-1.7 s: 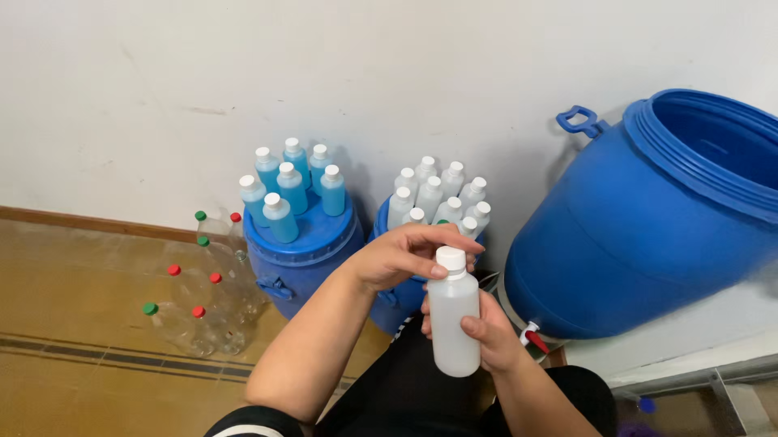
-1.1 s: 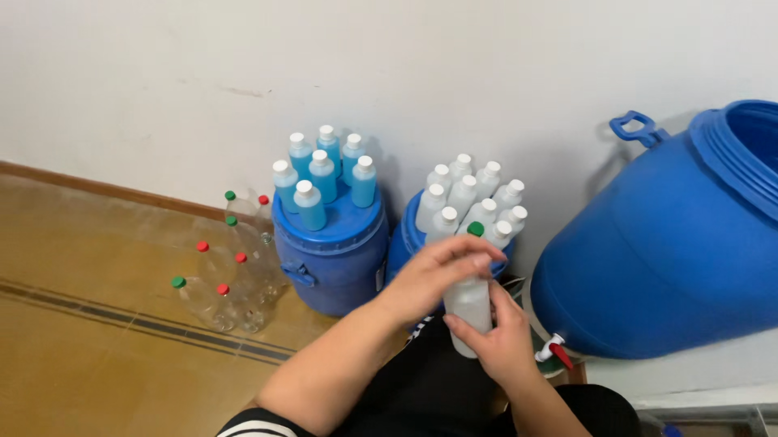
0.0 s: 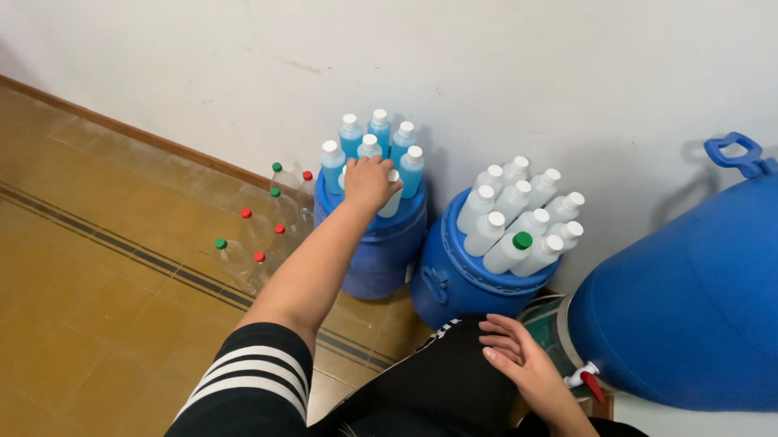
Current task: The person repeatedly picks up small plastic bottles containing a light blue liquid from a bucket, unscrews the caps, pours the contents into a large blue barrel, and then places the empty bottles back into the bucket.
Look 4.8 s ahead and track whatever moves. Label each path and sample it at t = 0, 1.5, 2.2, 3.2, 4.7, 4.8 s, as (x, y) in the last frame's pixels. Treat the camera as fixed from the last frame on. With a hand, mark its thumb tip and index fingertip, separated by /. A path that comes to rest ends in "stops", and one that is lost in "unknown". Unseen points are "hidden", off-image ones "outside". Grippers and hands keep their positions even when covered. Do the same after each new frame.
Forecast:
small plastic bottle with white cap: (344, 181) outside outside outside outside outside
left hand: (401, 183)/(388, 174) outside outside outside outside outside
right hand: (486, 348)/(488, 317) (622, 419)/(654, 374) outside outside outside outside

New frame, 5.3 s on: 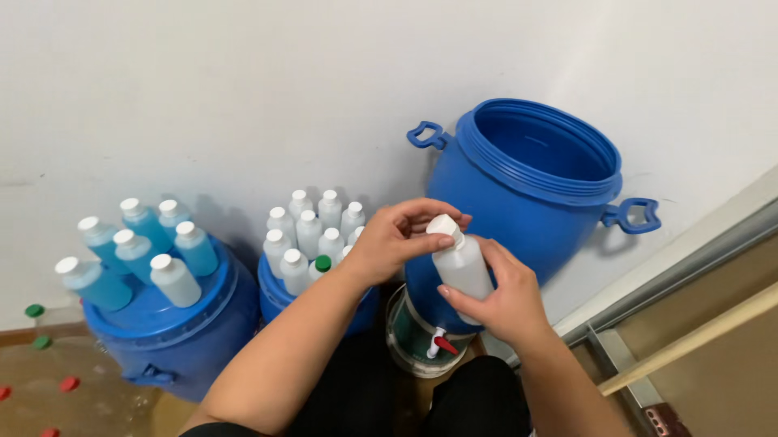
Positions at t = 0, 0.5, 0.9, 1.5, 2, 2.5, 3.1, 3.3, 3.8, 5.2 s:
small plastic bottle with white cap: (463, 273) (378, 341) (355, 359) (311, 405) (120, 301) (136, 300) stops
small plastic bottle with white cap: (95, 284) (95, 284) (95, 284) (95, 284) (95, 284) (95, 284) (87, 282) (95, 283) (12, 258) (511, 336)
left hand: (448, 236)/(451, 208) (355, 295)/(389, 276) (317, 314)/(371, 267) (267, 375)/(303, 346) (107, 282)/(87, 283) (127, 285)/(106, 286) (70, 262)/(63, 271) (90, 260)/(61, 255) (28, 263)/outside (565, 316)/(533, 292)
right hand: (440, 292)/(462, 242) (371, 356)/(350, 326) (344, 384)/(323, 341) (302, 431)/(279, 419) (321, 362)/(314, 332) (324, 363)/(320, 334) (330, 362)/(328, 335) (334, 361)/(332, 334) (342, 365)/(337, 339) (491, 362)/(501, 321)

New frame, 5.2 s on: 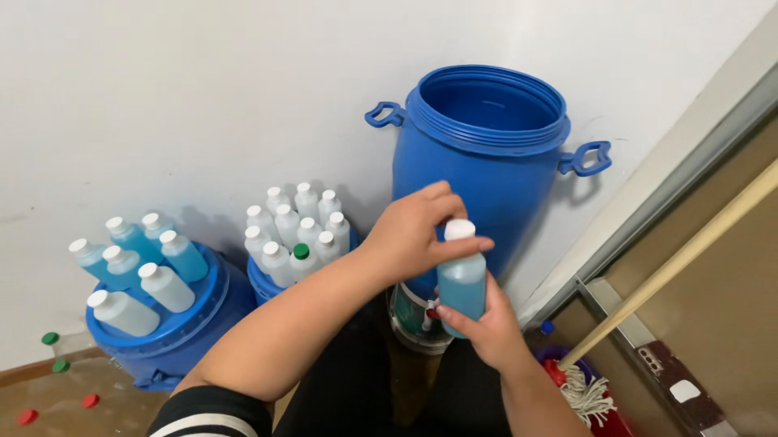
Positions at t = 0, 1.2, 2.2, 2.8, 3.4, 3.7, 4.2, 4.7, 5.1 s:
small plastic bottle with white cap: (462, 284) outside outside outside (402, 237) (339, 295) (267, 337) (276, 325) (261, 354)
left hand: (485, 249)/(459, 234) (476, 158)/(459, 146) (475, 161)/(460, 147) (475, 162)/(462, 145) (391, 198)/(392, 181) (324, 255)/(346, 227) (264, 283)/(286, 245) (278, 272)/(263, 258) (241, 294)/(276, 278)
right hand: (442, 309)/(452, 272) outside outside outside (406, 267)/(417, 238) (364, 315)/(361, 284) (306, 356)/(304, 325) (298, 346)/(311, 312) (303, 366)/(281, 335)

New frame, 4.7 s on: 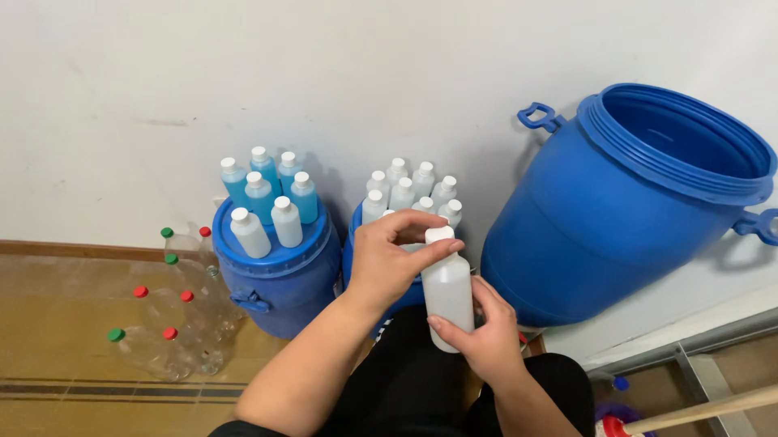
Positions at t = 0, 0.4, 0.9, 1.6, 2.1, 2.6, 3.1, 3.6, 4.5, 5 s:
small plastic bottle with white cap: (447, 295) (450, 321) (427, 314) (263, 270) (222, 216) (222, 217) (213, 211) stops
small plastic bottle with white cap: (260, 197) (260, 197) (260, 197) (260, 197) (260, 197) (260, 197) (258, 196) (357, 195) (609, 327) (639, 330)
left hand: (461, 245)/(444, 227) (444, 258)/(473, 252) (419, 260)/(441, 252) (241, 244)/(226, 239) (217, 197)/(202, 202) (220, 189)/(195, 194) (257, 177)/(247, 175) (361, 173)/(347, 154) (679, 287)/(713, 273) (704, 306)/(744, 291)
right hand: (432, 319)/(447, 291) (465, 344)/(423, 303) (414, 336)/(430, 303) (427, 322)/(407, 298) (447, 331)/(436, 307) (443, 326)/(434, 307) (456, 328)/(445, 307) (452, 310)/(445, 282) (577, 329)/(597, 294) (621, 335)/(629, 297)

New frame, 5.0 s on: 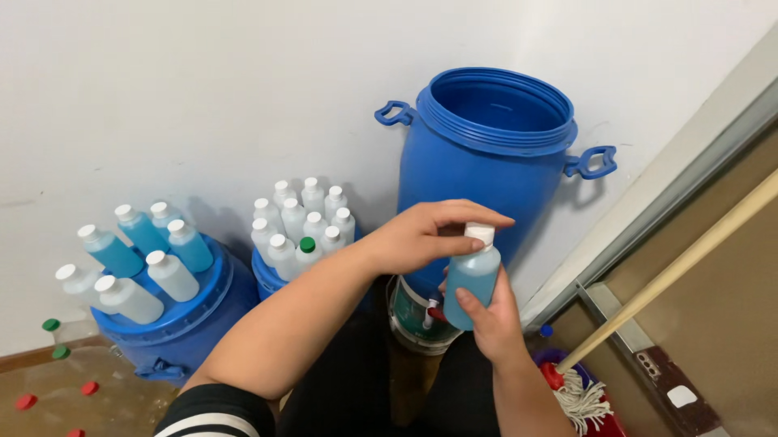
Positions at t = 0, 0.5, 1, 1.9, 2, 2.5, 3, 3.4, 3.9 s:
small plastic bottle with white cap: (472, 279) (568, 171) (608, 44) outside outside outside (590, 9) (475, 195) (395, 287)
left hand: (484, 245)/(510, 223) (498, 145)/(482, 128) (480, 158)/(466, 145) (482, 150)/(467, 138) (482, 149)/(468, 137) (482, 150)/(470, 134) (481, 148)/(469, 136) (423, 140)/(422, 146) (387, 222)/(411, 215)
right hand: (460, 288)/(469, 252) (546, 178)/(582, 153) (634, 39)/(602, 18) outside outside outside (608, 3)/outside (461, 210)/(479, 171) (397, 298)/(392, 268)

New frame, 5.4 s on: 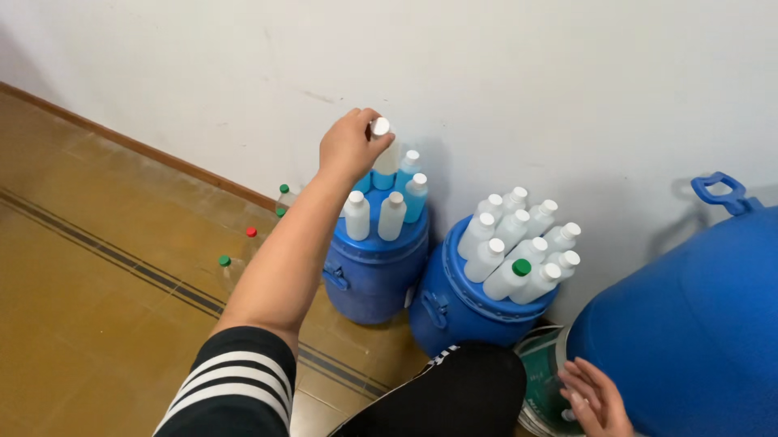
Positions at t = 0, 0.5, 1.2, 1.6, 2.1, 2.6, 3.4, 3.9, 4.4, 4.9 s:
small plastic bottle with white cap: (384, 149) (377, 196) stops
small plastic bottle with white cap: (362, 181) (362, 181) (358, 169) (353, 132) (565, 359) outside outside outside outside outside
left hand: (390, 134)/(383, 129) (378, 181)/(374, 179) (354, 148)/(357, 140) (360, 117)/(350, 108) (593, 338)/(603, 315) outside outside outside outside outside
right hand: (576, 395)/(581, 364) (572, 406)/(579, 379) (576, 410)/(584, 384) (585, 419)/(591, 393) (597, 406)/(617, 359) outside outside outside outside outside

